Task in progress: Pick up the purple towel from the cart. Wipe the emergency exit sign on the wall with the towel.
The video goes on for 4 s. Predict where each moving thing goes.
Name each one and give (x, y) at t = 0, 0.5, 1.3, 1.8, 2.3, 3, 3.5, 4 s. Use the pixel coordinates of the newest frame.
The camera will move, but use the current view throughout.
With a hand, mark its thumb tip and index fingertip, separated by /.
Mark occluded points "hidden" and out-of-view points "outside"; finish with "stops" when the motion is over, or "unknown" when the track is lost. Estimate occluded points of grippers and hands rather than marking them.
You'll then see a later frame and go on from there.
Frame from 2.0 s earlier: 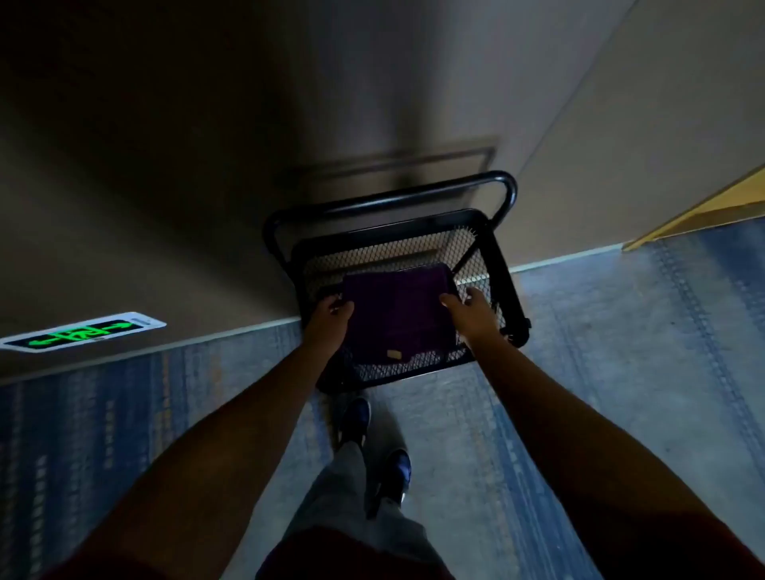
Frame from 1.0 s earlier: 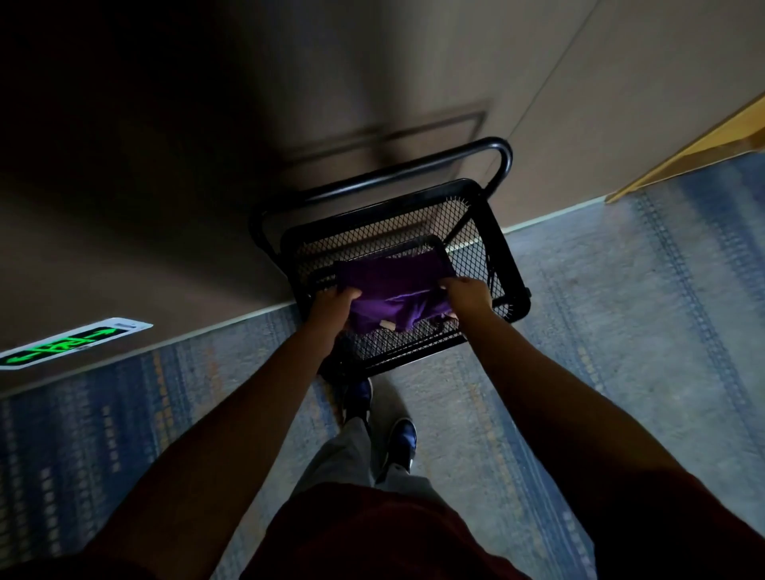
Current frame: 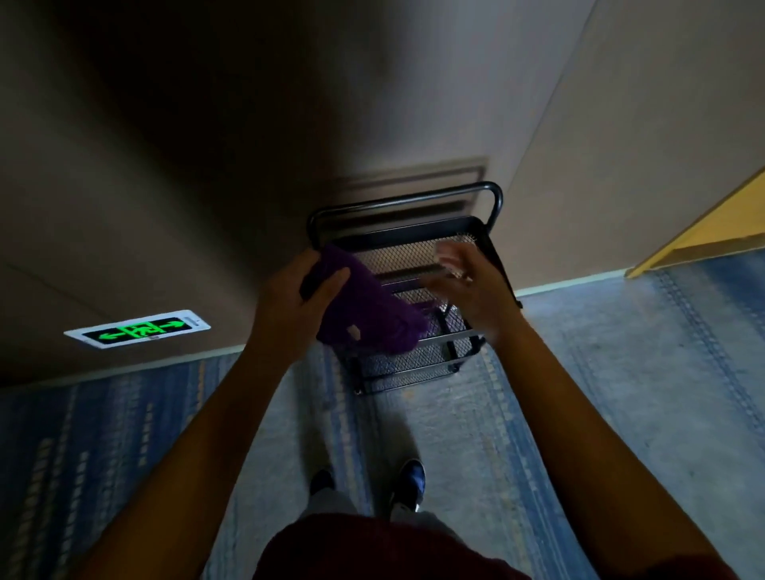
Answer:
purple towel: (368, 309) (218, 441) outside outside outside outside (123, 350) (126, 327)
left hand: (344, 276)/(340, 266) (100, 416)/(49, 393) outside outside outside outside (52, 337)/(62, 324) (32, 325)/(20, 314)
right hand: (419, 282)/(435, 252) (188, 420)/(195, 388) outside outside outside (1, 377)/(8, 370) (118, 345)/(140, 341) (118, 334)/(133, 324)

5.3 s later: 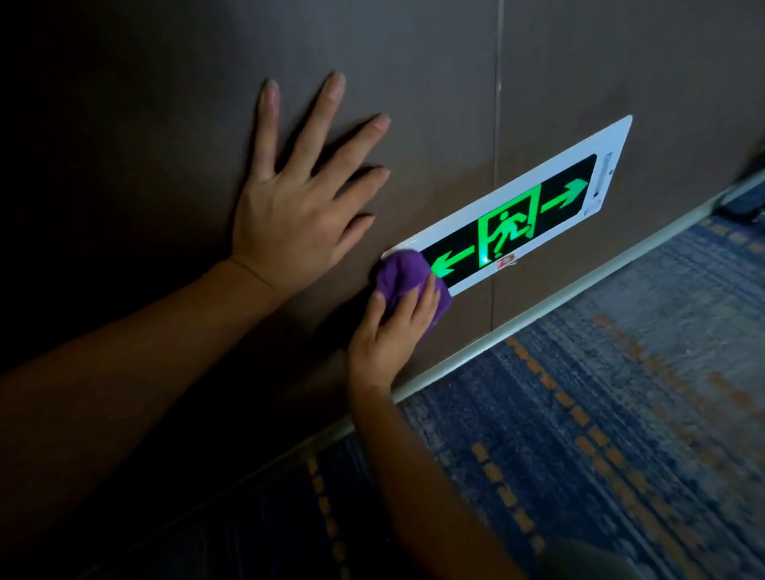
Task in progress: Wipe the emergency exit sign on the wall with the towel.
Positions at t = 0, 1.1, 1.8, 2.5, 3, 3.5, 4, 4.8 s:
purple towel: (410, 281) (424, 263) (498, 259) (560, 221) (511, 245) (605, 185) (534, 255) (629, 141)
left hand: (364, 204)/(369, 163) (370, 182)/(382, 173) (433, 203)/(453, 164) (530, 171)/(566, 103) (524, 163)/(555, 106) (555, 156)/(597, 97) (554, 156)/(586, 101) (558, 137)/(573, 102)
right hand: (380, 293)/(410, 278) (396, 270)/(424, 245) (502, 246)/(531, 243) (552, 213)/(583, 213) (488, 238)/(515, 228) (592, 177)/(624, 172) (521, 248)/(545, 243) (623, 138)/(638, 132)

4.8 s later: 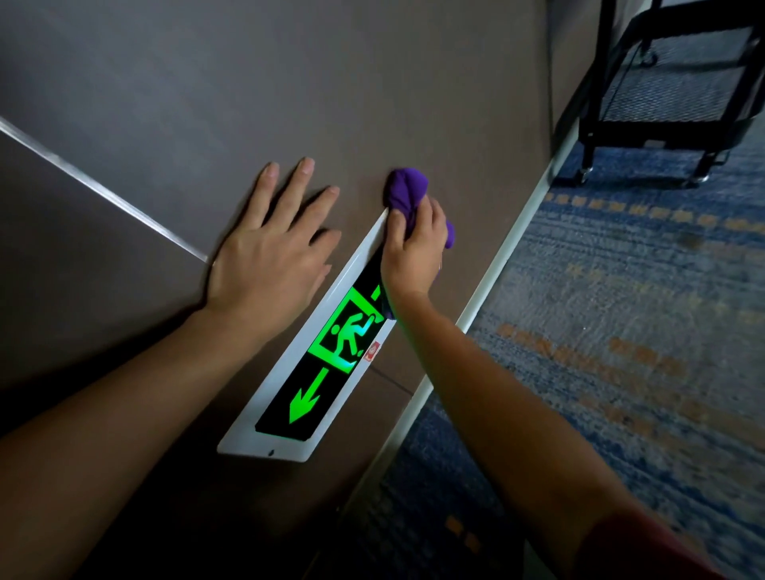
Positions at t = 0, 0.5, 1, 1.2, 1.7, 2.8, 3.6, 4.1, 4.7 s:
purple towel: (411, 209) (397, 233) (347, 314) (346, 314) (399, 230) (353, 336) (314, 411) (252, 505) outside
left hand: (329, 257)/(328, 220) (311, 245)/(329, 220) (287, 270)/(294, 221) (260, 299)/(269, 245) (253, 303)/(259, 258) (266, 311)/(280, 274) (249, 311)/(285, 271) (174, 421)/(220, 373) (228, 548)/(262, 543)
right hand: (402, 213)/(416, 196) (376, 248)/(386, 227) (320, 342)/(328, 314) (326, 344)/(333, 308) (386, 245)/(396, 222) (333, 361)/(352, 322) (292, 440)/(313, 389) (260, 544)/(260, 482) (296, 498)/(272, 467)

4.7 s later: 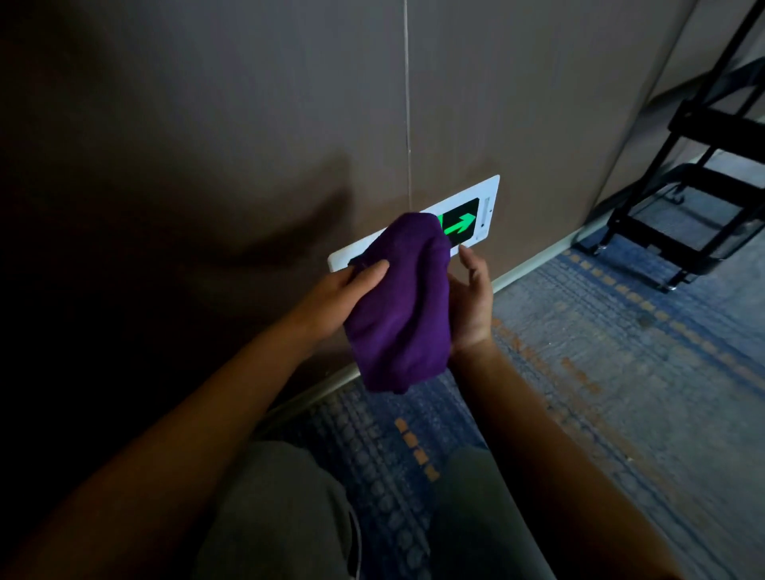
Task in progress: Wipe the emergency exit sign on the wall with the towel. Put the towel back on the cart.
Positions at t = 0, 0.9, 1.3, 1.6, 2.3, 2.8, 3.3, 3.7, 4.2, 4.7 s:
purple towel: (400, 305) (391, 324) (429, 270) hidden hidden hidden hidden hidden outside outside
left hand: (387, 266)/(395, 279) (347, 292)/(345, 288) (394, 276)/(376, 257) unknown
right hand: (447, 249)/(410, 251) (406, 299)/(407, 306) (449, 232)/(454, 251) unknown

